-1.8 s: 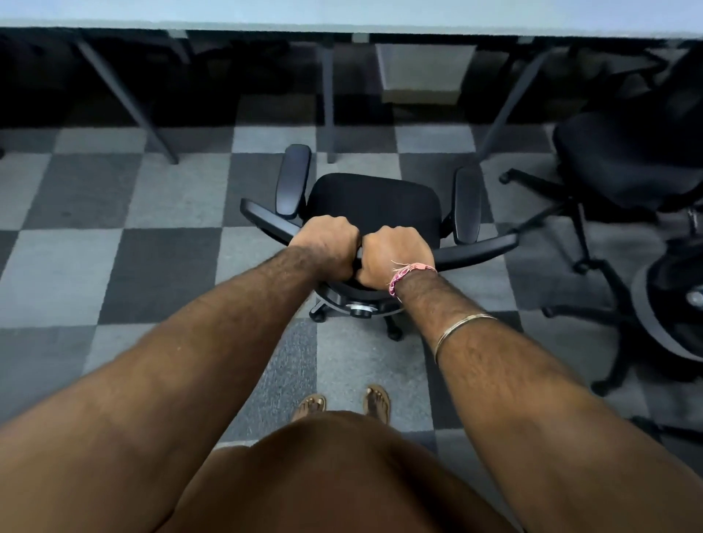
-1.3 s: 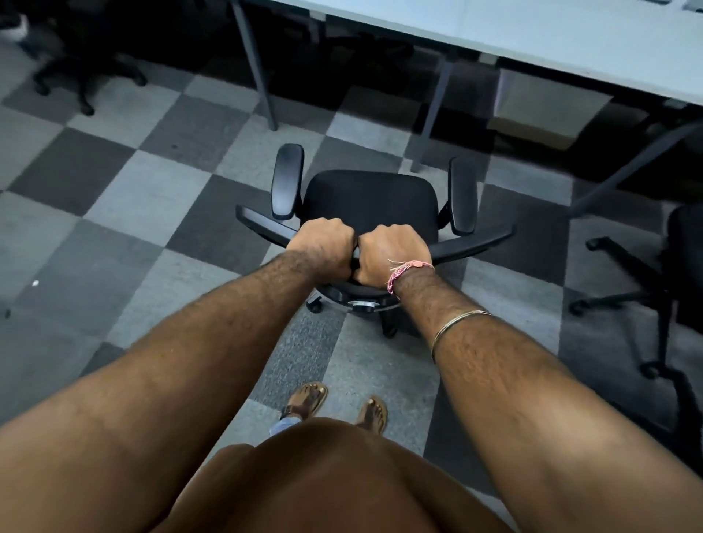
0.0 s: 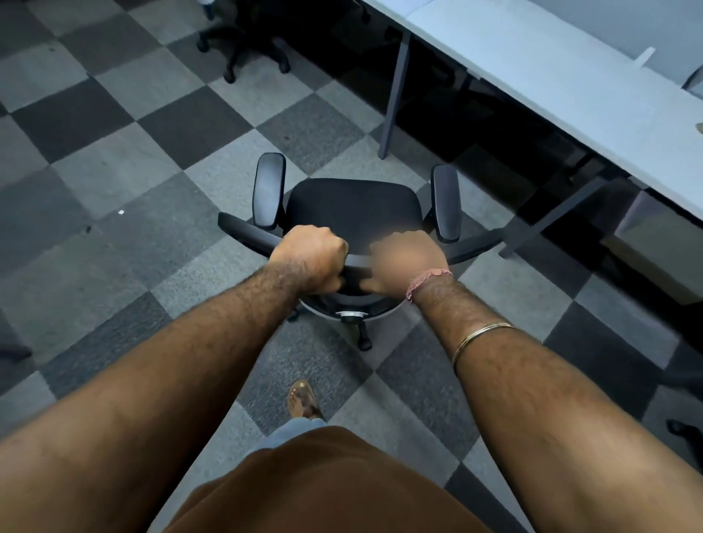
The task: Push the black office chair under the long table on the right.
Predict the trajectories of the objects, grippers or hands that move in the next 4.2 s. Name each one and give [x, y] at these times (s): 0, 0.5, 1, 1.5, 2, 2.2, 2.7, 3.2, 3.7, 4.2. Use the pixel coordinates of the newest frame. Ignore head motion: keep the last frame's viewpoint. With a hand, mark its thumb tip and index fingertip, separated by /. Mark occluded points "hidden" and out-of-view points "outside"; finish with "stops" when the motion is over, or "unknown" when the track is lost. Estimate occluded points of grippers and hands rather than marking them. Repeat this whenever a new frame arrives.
black office chair: [354, 240] [332, 177] [312, 116] [289, 64] [276, 26] [276, 12] outside outside [278, 1] [308, 5]
left hand: [341, 274]/[331, 262] [313, 172]/[305, 163] [294, 85]/[287, 76] [261, 14]/[252, 3] outside outside outside outside outside outside
right hand: [359, 280]/[382, 261] [328, 176]/[349, 163] [308, 87]/[325, 77] [273, 19]/[291, 13] outside outside outside outside outside outside

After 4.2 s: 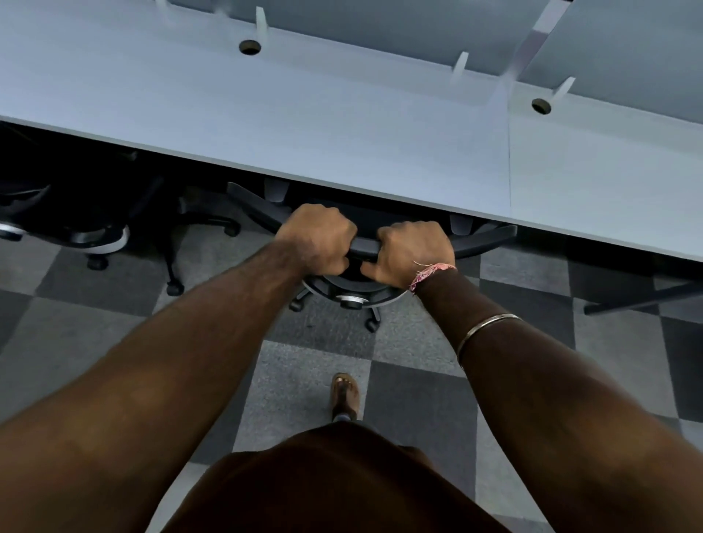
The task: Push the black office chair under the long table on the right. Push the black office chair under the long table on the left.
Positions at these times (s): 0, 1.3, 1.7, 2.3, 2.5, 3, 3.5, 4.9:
black office chair: [357, 247] [370, 248] [370, 227] [370, 227] [370, 227] hidden hidden hidden
left hand: [343, 256]/[336, 245] [388, 257]/[387, 228] [481, 332]/[493, 303] outside outside outside outside outside
right hand: [357, 261]/[388, 251] [393, 266]/[415, 241] [491, 346]/[522, 326] outside outside outside outside outside

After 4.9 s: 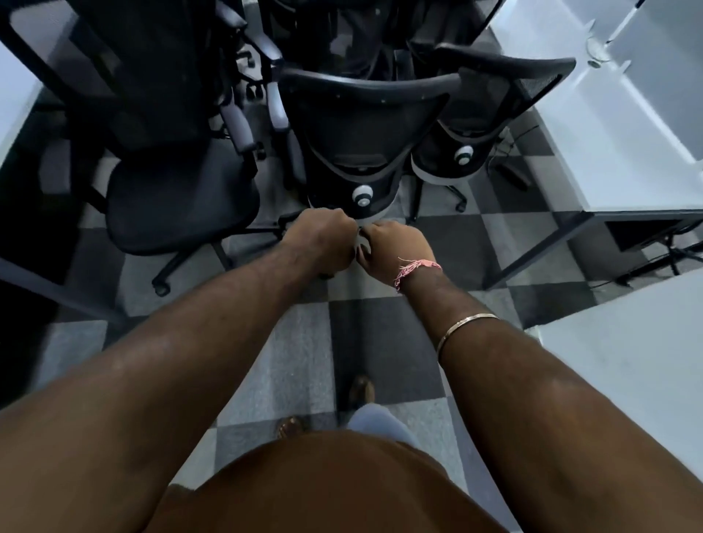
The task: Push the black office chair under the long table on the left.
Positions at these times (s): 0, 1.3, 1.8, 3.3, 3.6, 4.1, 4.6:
black office chair: [360, 148] [353, 142] [355, 149] [379, 334] [387, 404] outside outside
left hand: [349, 251]/[342, 246] [356, 96]/[352, 92] [349, 107]/[345, 105] [324, 334]/[326, 329] [316, 422]/[321, 413] outside outside
right hand: [361, 246]/[366, 241] [360, 98]/[366, 96] [355, 110]/[362, 109] [333, 343]/[338, 354] [322, 439]/[324, 461] outside outside

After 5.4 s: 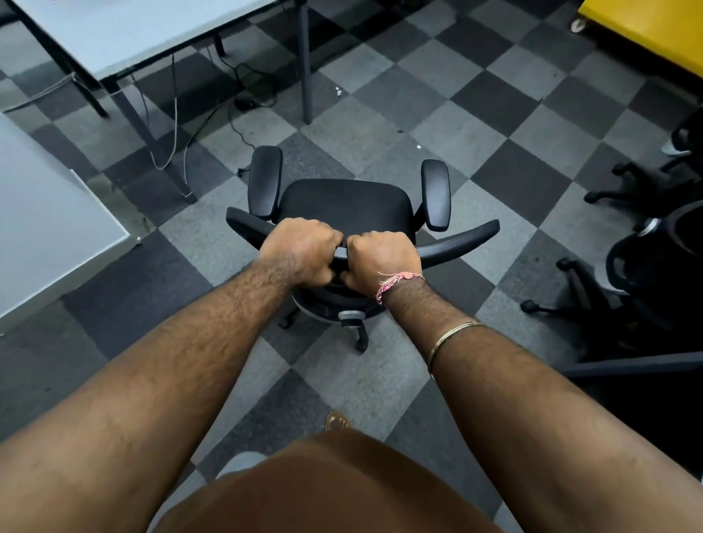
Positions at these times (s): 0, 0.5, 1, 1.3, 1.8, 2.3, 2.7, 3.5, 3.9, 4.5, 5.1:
black office chair: [346, 246] [369, 145] [397, 79] [425, 48] [460, 3] outside outside outside outside outside outside
left hand: [334, 264]/[330, 254] [368, 140]/[361, 131] [392, 64]/[391, 56] [420, 27]/[419, 19] outside outside outside outside outside outside outside
right hand: [345, 268]/[358, 257] [371, 143]/[381, 136] [398, 64]/[407, 63] [427, 28]/[434, 28] outside outside outside outside outside outside outside

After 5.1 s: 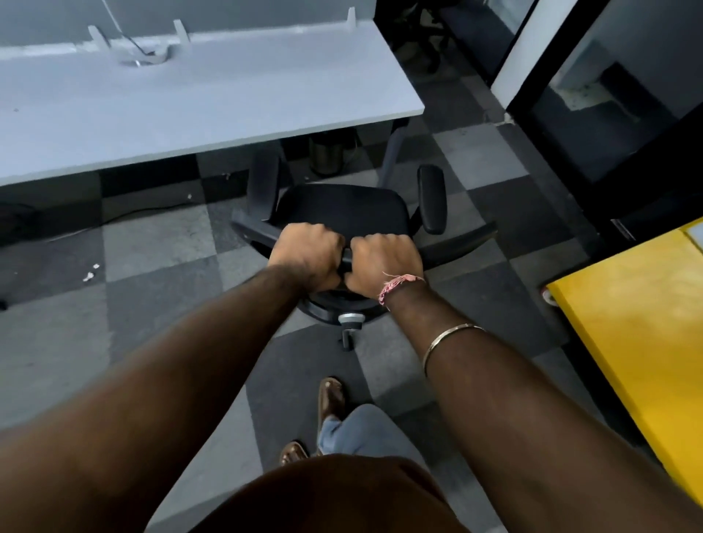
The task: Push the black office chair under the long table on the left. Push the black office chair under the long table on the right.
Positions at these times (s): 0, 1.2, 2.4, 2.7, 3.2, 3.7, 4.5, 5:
black office chair: [346, 248] [347, 185] [330, 153] [328, 152] [285, 129] [285, 129] hidden hidden
left hand: [340, 263]/[330, 259] [360, 179]/[347, 178] [323, 118]/[318, 108] [296, 102]/[286, 91] [153, 189]/[115, 164] outside outside outside
right hand: [352, 267]/[359, 254] [367, 181]/[370, 168] [325, 124]/[329, 110] [298, 108]/[297, 91] [165, 188]/[154, 169] outside outside outside

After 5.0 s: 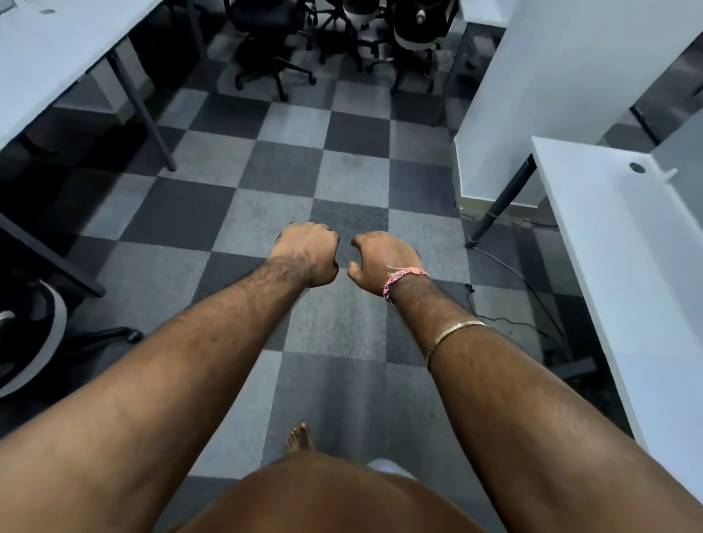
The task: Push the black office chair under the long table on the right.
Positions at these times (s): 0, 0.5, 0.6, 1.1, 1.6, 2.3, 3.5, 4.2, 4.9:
black office chair: [267, 19] [267, 19] [267, 19] [267, 19] [267, 19] [267, 19] [267, 19] [267, 19] [240, 3]
left hand: [330, 260]/[328, 248] [334, 137]/[333, 133] [341, 113]/[338, 109] [344, 51]/[341, 50] [341, 1]/[337, 2] outside outside outside outside
right hand: [352, 262]/[358, 248] [349, 140]/[353, 135] [354, 117]/[356, 113] [353, 55]/[354, 53] [343, 6]/[345, 7] outside outside outside outside

